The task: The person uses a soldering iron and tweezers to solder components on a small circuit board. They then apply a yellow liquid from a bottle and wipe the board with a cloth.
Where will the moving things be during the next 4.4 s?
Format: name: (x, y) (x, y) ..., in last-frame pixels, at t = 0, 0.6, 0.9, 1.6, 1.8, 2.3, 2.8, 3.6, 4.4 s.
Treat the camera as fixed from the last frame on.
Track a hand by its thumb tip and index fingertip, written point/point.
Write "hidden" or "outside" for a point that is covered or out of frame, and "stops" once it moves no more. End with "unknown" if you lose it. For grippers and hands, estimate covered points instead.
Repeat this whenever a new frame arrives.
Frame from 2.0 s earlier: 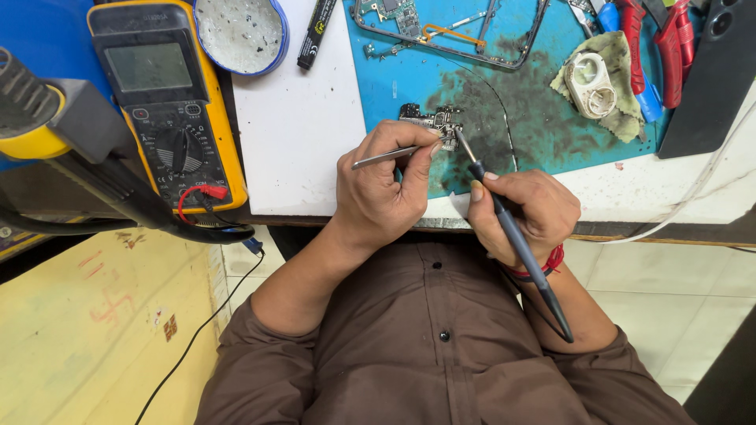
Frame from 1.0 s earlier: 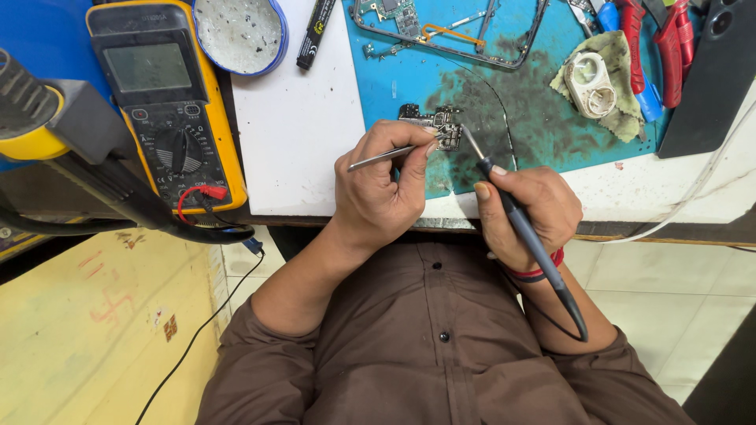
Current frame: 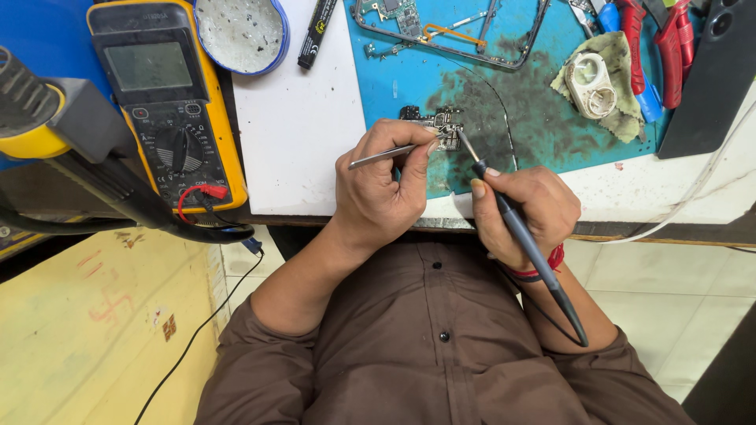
grey-blue soldering iron: (522, 235) (524, 236) (523, 235) (483, 195) (490, 209) (542, 248) (531, 251) (529, 248) (525, 250)
small black circuit board: (436, 123) (436, 123) (436, 123) (439, 122) (444, 105) stops
right hand: (476, 180)/(490, 175) (477, 179)/(491, 175) (477, 177)/(492, 172) (458, 166)/(477, 128) (455, 179)/(471, 148) (485, 188)/(499, 179) (471, 187)/(486, 179) stops

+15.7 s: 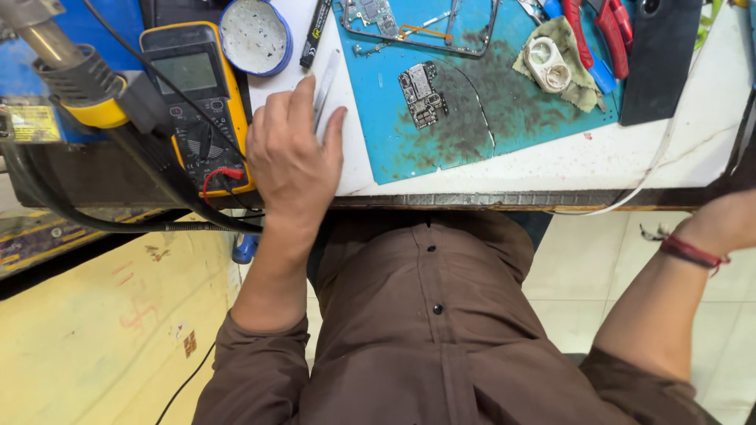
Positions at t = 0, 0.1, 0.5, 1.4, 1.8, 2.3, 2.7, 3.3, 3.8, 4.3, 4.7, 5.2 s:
metal tweezers: (319, 100) (296, 109) stops
small black circuit board: (423, 94) (423, 94) (428, 92) (432, 91) (430, 89) (428, 96) (432, 112) (442, 114) stops
yellow squeeze bottle: hidden (743, 181) (535, 119) (527, 105) (678, 98) (740, 130) (727, 128) stops
left hand: (345, 112)/(315, 82) (377, 120)/(348, 79) (435, 130)/(407, 50) (436, 127)/(418, 56) (433, 131)/(435, 97) (423, 135)/(419, 77) (426, 139)/(417, 73) (428, 134)/(431, 92) stops

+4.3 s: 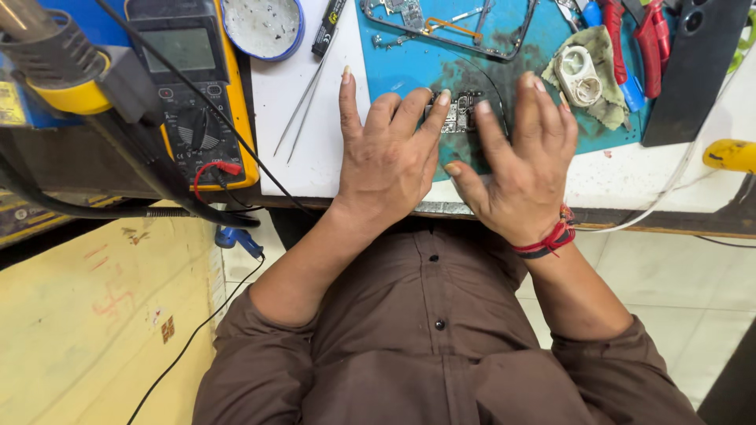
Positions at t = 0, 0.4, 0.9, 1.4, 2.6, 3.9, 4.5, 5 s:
stained pale green cloth: (601, 78) (601, 78) (601, 78) (601, 78) (464, 224) (454, 251) (480, 228) (704, 230)
left hand: (437, 138)/(444, 94) (438, 137)/(444, 95) (434, 138)/(442, 95) (433, 139)/(438, 98) (460, 221)/(468, 201) (457, 223)/(456, 215) (470, 198)/(466, 192) (497, 243)/(476, 236)
right hand: (452, 160)/(478, 112) (456, 161)/(481, 120) (436, 167)/(466, 102) (493, 143)/(513, 118) (490, 202)/(495, 190) (443, 238)/(443, 192) (483, 228)/(484, 219) (726, 228)/(717, 213)

